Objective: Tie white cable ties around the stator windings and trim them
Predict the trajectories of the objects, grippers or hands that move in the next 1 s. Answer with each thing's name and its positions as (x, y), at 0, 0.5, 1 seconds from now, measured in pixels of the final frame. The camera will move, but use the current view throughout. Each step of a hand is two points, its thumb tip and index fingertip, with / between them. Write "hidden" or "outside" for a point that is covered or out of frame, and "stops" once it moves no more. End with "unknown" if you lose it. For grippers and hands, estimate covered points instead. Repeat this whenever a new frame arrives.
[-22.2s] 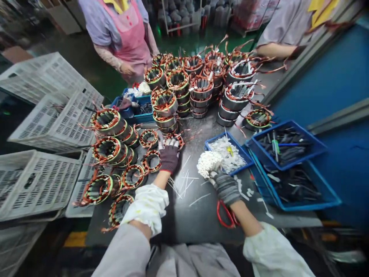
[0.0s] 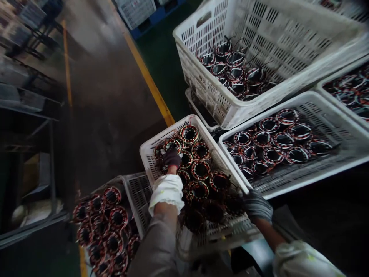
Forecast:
right hand: (239, 190)/(244, 193) (239, 187)/(242, 188) (260, 226)/(262, 207)

